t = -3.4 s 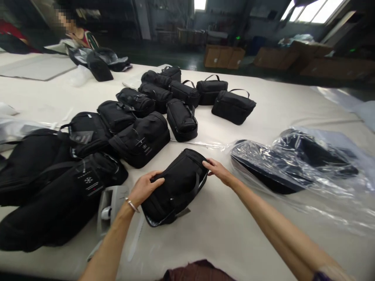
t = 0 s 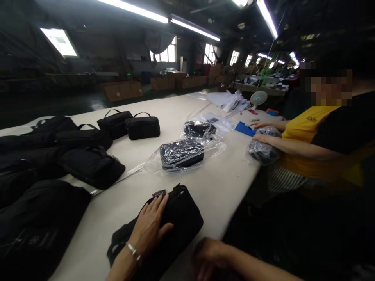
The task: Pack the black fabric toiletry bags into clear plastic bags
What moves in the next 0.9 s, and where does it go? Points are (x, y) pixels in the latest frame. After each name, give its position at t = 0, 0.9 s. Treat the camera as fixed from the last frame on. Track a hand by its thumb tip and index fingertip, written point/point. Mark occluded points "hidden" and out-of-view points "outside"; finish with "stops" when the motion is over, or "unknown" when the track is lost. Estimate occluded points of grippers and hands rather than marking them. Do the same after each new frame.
black fabric toiletry bag: (163, 232) (173, 268)
left hand: (168, 221)/(168, 195) (147, 234)/(148, 230)
right hand: (191, 248)/(192, 257) (177, 217)/(167, 215)

